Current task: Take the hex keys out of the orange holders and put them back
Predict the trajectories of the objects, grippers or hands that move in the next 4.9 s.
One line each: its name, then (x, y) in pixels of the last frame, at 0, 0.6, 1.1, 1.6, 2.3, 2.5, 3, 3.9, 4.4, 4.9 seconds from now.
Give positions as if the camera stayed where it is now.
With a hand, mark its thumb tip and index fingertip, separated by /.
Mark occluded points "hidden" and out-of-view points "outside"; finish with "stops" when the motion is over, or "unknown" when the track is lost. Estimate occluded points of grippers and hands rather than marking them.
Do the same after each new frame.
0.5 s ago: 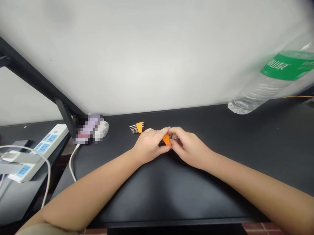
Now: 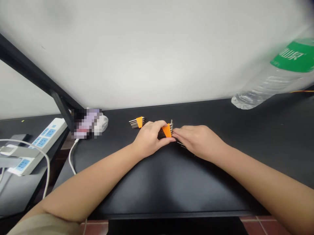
thin silver hex key: (182, 144) (182, 144) (182, 144) (182, 144) (185, 140) (182, 138) (179, 137) (177, 137) (177, 137) (176, 130)
left hand: (174, 141)/(167, 126) (177, 144)/(173, 130) (176, 139)/(172, 127) (171, 135)/(166, 124) (173, 139)/(168, 124) (173, 140)/(168, 125) (173, 140)/(168, 125) (174, 141)/(169, 130) (173, 141)/(168, 132) (171, 136)/(166, 126)
right hand: (177, 138)/(175, 139) (179, 134)/(168, 130) (178, 132)/(167, 123) (187, 141)/(184, 139) (190, 144)/(191, 147) (189, 143)/(189, 145) (185, 141)/(187, 143) (186, 141)/(180, 144) (180, 139)/(175, 140) (182, 141)/(184, 143)

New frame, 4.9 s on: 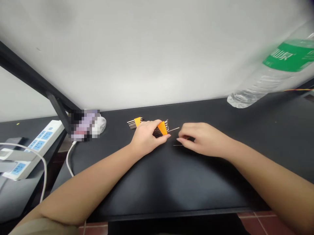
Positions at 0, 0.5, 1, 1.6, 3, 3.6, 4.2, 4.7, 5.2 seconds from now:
thin silver hex key: (173, 129) (174, 134) (172, 137) (172, 136) (172, 135) (171, 135) hidden hidden hidden
tiny silver hex key: (178, 145) (178, 145) (178, 145) (178, 145) (178, 145) (178, 145) (177, 144) (175, 137) (177, 136)
left hand: (169, 136)/(163, 126) (170, 139)/(166, 127) (172, 141)/(167, 131) (173, 140)/(166, 132) (173, 141)/(167, 133) (172, 141)/(167, 133) (171, 139)/(166, 125) (171, 139)/(166, 124) (172, 140)/(167, 126)
right hand: (180, 140)/(182, 142) (179, 132)/(188, 138) (178, 141)/(177, 144) (175, 138)/(174, 138) (178, 137)/(173, 139) (178, 134)/(172, 136) (185, 146)/(185, 147) (185, 143)/(183, 144) (178, 134)/(179, 133)

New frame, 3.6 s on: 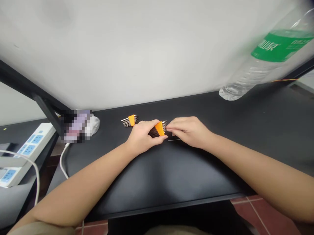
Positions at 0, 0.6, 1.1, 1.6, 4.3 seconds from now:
orange hex key holder: (159, 129) (159, 127) (158, 126) (159, 128) (178, 118)
orange hex key holder: (132, 120) (132, 120) (132, 120) (132, 120) (133, 130)
tiny silver hex key: (173, 140) (171, 139) (168, 133) (170, 132) hidden
left hand: (166, 137)/(161, 130) (165, 135)/(160, 122) (165, 135)/(160, 121) (166, 137)/(161, 123) (136, 134)/(131, 119)
right hand: (172, 130)/(166, 133) (179, 141)/(180, 142) (179, 138)/(177, 139) (171, 129)/(173, 128) (139, 129)/(138, 124)

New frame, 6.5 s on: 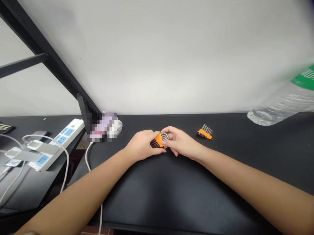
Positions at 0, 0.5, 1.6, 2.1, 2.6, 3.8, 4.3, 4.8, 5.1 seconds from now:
orange hex key holder: (159, 140) (161, 137) (155, 140) (155, 141) (153, 140) (147, 137) (148, 133) (150, 134) (151, 135)
large silver hex key: hidden hidden (162, 134) (162, 138) (160, 137) (159, 134) (165, 134) (172, 134) (170, 133)
left hand: (165, 150)/(161, 140) (164, 142)/(160, 142) (160, 147)/(158, 134) (158, 146)/(159, 134) (154, 146)/(157, 137) (149, 142)/(150, 133) (150, 139)/(152, 129) (152, 142)/(154, 131) (152, 143)/(155, 132)
right hand: (162, 142)/(161, 136) (163, 131)/(161, 131) (165, 149)/(164, 132) (166, 150)/(159, 149) (171, 149)/(162, 149) (174, 143)/(164, 143) (176, 135)/(174, 137) (183, 137)/(181, 136) (180, 134)/(178, 135)

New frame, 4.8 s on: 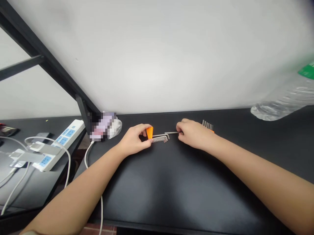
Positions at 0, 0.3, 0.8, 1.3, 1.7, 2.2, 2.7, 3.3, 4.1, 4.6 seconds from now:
orange hex key holder: (150, 133) (150, 134) (152, 137) (154, 140) (151, 133) (150, 132) (150, 133) (151, 134) (155, 141) (150, 135)
large silver hex key: (172, 133) (169, 131) (162, 131) (162, 135) (156, 125) (153, 123) (154, 123) (154, 125) hidden hidden
long silver hex key: (161, 135) (161, 135) (161, 135) (161, 135) (161, 135) (161, 135) (171, 132) (160, 131) (159, 137) hidden
left hand: (151, 141)/(153, 130) (152, 142)/(154, 131) (153, 144)/(156, 133) (156, 149)/(160, 138) (154, 141)/(155, 128) (153, 138)/(155, 123) (153, 139)/(155, 124) (154, 141)/(156, 125) (157, 148)/(160, 137) (153, 139)/(158, 128)
right hand: (183, 134)/(181, 134) (179, 132)/(178, 133) (175, 131)/(170, 135) (174, 138)/(165, 140) (172, 132)/(168, 133) (173, 135)/(170, 137) (181, 136)/(180, 137) (171, 133)/(166, 134) (166, 142)/(156, 139) (168, 136)/(165, 139)

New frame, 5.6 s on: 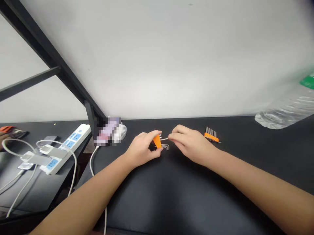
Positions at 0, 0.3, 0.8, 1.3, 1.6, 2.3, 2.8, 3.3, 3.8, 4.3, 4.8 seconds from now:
orange hex key holder: (157, 142) (159, 143) (155, 139) (155, 139) (159, 144) (156, 138) (156, 140) (159, 145) (157, 142) (150, 135) (154, 139)
left hand: (160, 149)/(161, 133) (162, 150)/(163, 135) (158, 144)/(162, 138) (158, 147)/(159, 130) (161, 151)/(164, 135) (159, 144)/(163, 140) (158, 144)/(163, 131) (160, 149)/(166, 135) (160, 148)/(162, 133) (154, 141)/(153, 128) (157, 146)/(158, 131)
right hand: (176, 140)/(169, 143) (171, 145)/(165, 144) (177, 144)/(176, 147) (175, 144)/(174, 146) (176, 145)/(171, 147) (172, 144)/(171, 147) (176, 146)/(176, 148) (174, 144)/(171, 148) (168, 144)/(165, 148) (174, 145)/(172, 149) (174, 145)/(174, 148)

